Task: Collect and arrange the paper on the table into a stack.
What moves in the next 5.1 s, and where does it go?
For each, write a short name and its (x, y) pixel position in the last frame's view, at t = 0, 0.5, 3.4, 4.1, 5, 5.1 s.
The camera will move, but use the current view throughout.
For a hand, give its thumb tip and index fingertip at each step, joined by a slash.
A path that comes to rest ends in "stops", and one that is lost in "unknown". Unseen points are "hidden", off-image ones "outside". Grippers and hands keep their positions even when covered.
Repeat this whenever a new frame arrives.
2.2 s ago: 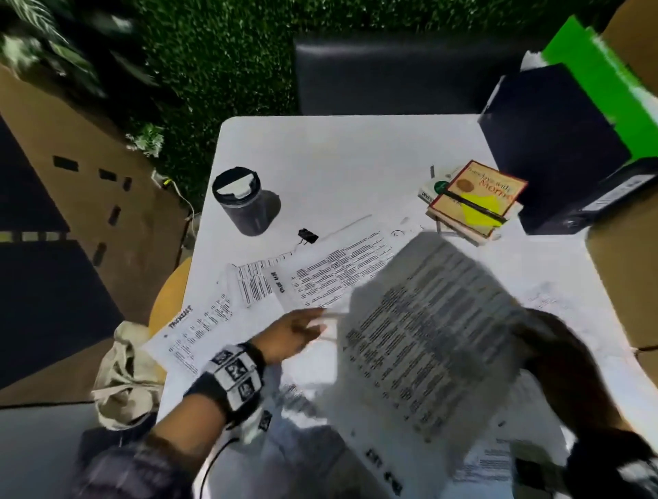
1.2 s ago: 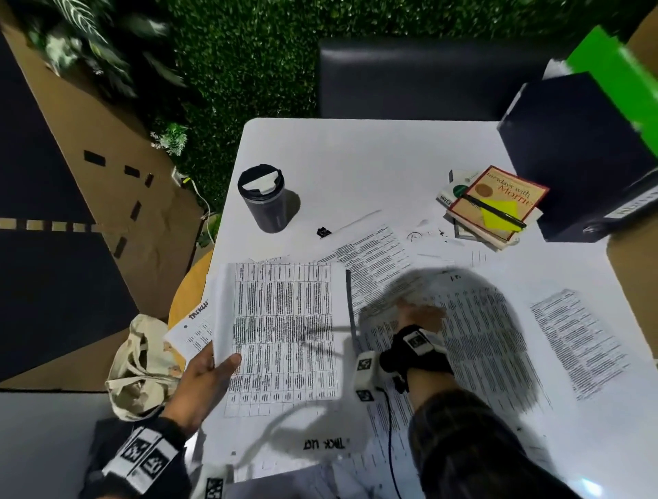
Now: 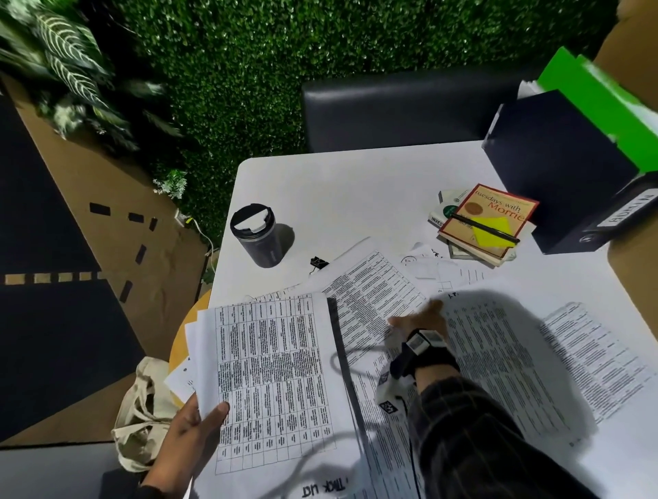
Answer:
stack of printed papers: (276, 391) (270, 385) (98, 458) (82, 479) (165, 467) (171, 468)
printed sheet marked IT: hidden hidden (350, 344) (340, 294) (284, 402) (277, 435)
left hand: (231, 408)/(231, 391) (225, 400)/(230, 380) outside/(37, 477) outside outside outside/(147, 491)
right hand: (389, 319)/(430, 305) (505, 328)/(505, 323) (372, 303)/(373, 289) (368, 252)/(364, 238) (319, 375)/(315, 370) (312, 410)/(314, 409)

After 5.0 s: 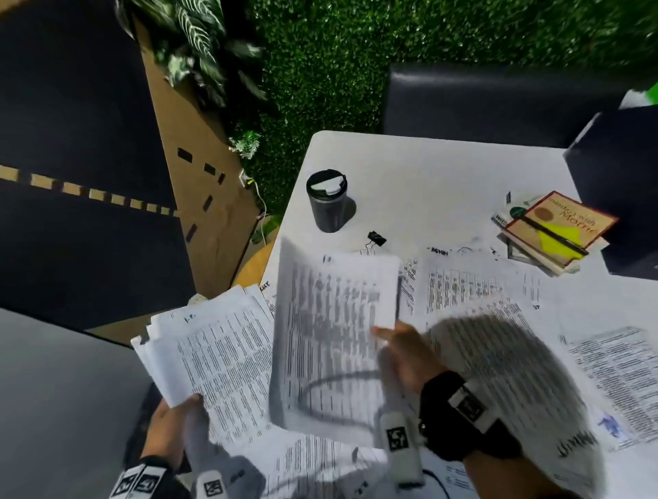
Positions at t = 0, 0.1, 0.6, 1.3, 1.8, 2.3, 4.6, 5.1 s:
stack of printed papers: (221, 376) (225, 378) (236, 360) (329, 350) (329, 346) (315, 357) (363, 324) (389, 334)
printed sheet marked IT: (334, 345) (321, 373) (301, 365) (336, 346) (336, 346) (319, 354) (366, 320) (389, 326)
printed task list sheet: (504, 376) (504, 376) (504, 376) (504, 376) (504, 376) (504, 376) (628, 392) outside
left hand: (198, 399)/(198, 397) (204, 401)/(204, 391) (235, 390)/(237, 381) (281, 345)/(293, 322) (282, 345)/(291, 355) (279, 361)/(275, 353) (339, 352)/(337, 331) (367, 327)/(356, 333)
right hand: (370, 329)/(366, 325) (355, 360)/(356, 360) (333, 324)/(330, 297) (376, 331)/(400, 310) (376, 352)/(367, 350) (373, 333)/(368, 345) outside outside

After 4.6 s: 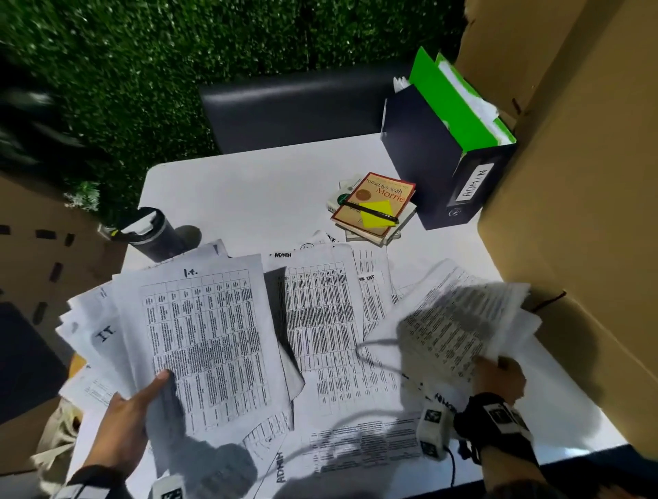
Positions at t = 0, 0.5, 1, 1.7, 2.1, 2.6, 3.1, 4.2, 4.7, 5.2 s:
stack of printed papers: (200, 355) (221, 357) (246, 328) (245, 352) (271, 351) (260, 352) (193, 380) hidden (3, 447) (34, 413)
printed sheet marked IT: (204, 350) (220, 348) (248, 321) hidden hidden hidden hidden hidden hidden hidden
printed task list sheet: (452, 324) (488, 251) (434, 217) (305, 335) (324, 330) (260, 335) (188, 365) hidden outside (22, 396)
printed sheets marked Admin and IT: (324, 329) (324, 329) hidden hidden hidden hidden (310, 321) (212, 408) (203, 391) (352, 366)
left hand: (172, 396)/(173, 373) (187, 361)/(188, 369) (213, 338)/(218, 329) (210, 349)/(235, 343) (209, 351)/(234, 384) (189, 349)/(206, 351) (152, 401)/(142, 413) unknown
right hand: (479, 358)/(493, 360) (539, 290)/(542, 294) (471, 269)/(469, 259) (345, 350)/(344, 339) (369, 358)/(360, 344) (302, 333)/(318, 310) (325, 323)/(354, 308) (227, 397)/(260, 359) (244, 368)/(246, 371) (389, 360)/(412, 343)

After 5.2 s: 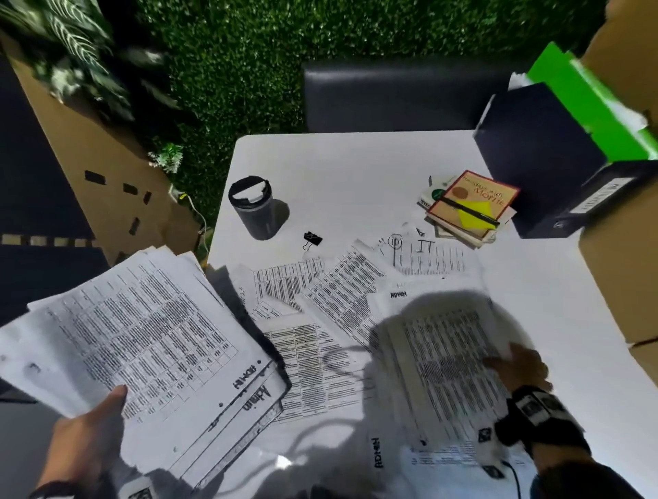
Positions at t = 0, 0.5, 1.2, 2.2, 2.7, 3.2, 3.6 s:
stack of printed papers: (149, 355) (167, 356) (173, 353) (237, 340) (309, 319) (318, 353) (287, 352)
printed task list sheet: (142, 337) (164, 339) (170, 338) (232, 320) (308, 299) hidden hidden
printed sheets marked Admin and IT: (447, 365) (445, 360) (451, 353) (520, 279) (488, 221) (349, 362) (293, 362)
left hand: (120, 387)/(114, 394) (143, 380)/(136, 393) (155, 378)/(143, 403) (210, 355)/(199, 365) (279, 323)/(262, 332) (275, 335)/(287, 326) (249, 351)/(242, 338)
right hand: (483, 365)/(505, 352) (473, 357)/(505, 339) (489, 325)/(495, 335) (576, 301)/(560, 307) (496, 286)/(474, 285) (403, 331)/(400, 319) (339, 324)/(336, 330)

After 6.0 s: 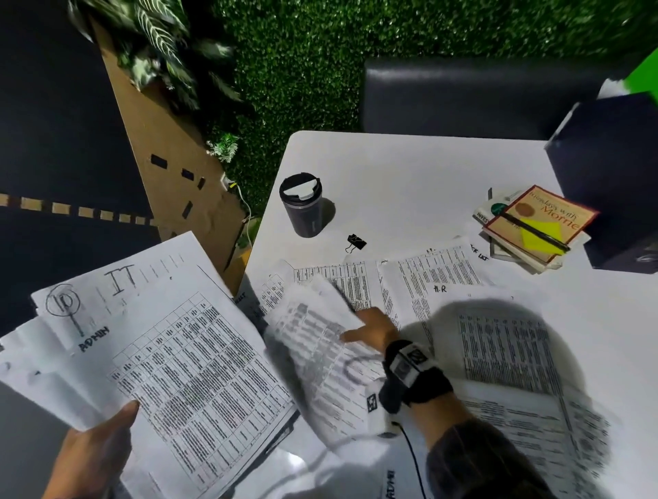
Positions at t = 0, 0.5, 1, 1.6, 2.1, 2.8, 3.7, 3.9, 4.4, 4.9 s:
stack of printed papers: hidden hidden (241, 355) (318, 345) (317, 363) (267, 376) (269, 388) (256, 392) (252, 379) (270, 371)
bunch of printed table sheets: (324, 355) (332, 347) (363, 230) (318, 320) (303, 347) (254, 360) (260, 374) (249, 379) (246, 368) hidden
printed sheets marked Admin: (504, 432) (504, 432) (504, 432) (504, 432) (504, 432) (518, 380) (461, 323) (452, 317) (447, 270) (278, 371)
printed sheet marked HR: (499, 345) (499, 345) (499, 345) (499, 345) (538, 355) (625, 447) (625, 447) (625, 447) (625, 447) hidden
right hand: (332, 339)/(350, 324) (373, 328)/(381, 308) (429, 243)/(434, 220) (376, 316)/(381, 288) (468, 411)/(473, 367) (552, 373)/(560, 379) (490, 327)/(505, 313) (473, 333)/(507, 309) (481, 288)/(480, 278) (322, 366)/(333, 332)

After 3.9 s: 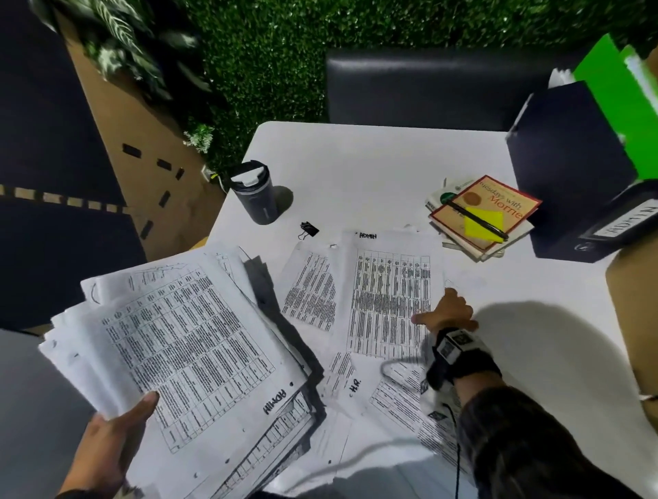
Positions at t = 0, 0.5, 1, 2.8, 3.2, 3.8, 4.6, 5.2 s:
stack of printed papers: (185, 365) (181, 353) (201, 346) (87, 346) (97, 341) (111, 334) (123, 331) (155, 330)
printed sheets marked Admin: (389, 300) (363, 252) (204, 346) (97, 342) (106, 341) (119, 340) (131, 335) (161, 333)
printed sheet marked HR: (347, 379) (347, 379) hidden (190, 337) (283, 305) (395, 266) (390, 328) (403, 328)
left hand: (154, 386)/(147, 400) (153, 372)/(148, 384) (102, 352)/(150, 339) (43, 359)/(38, 360) unknown
right hand: (411, 317)/(447, 295) (403, 271)/(402, 261) (244, 341)/(265, 312) (271, 315)/(284, 324) unknown

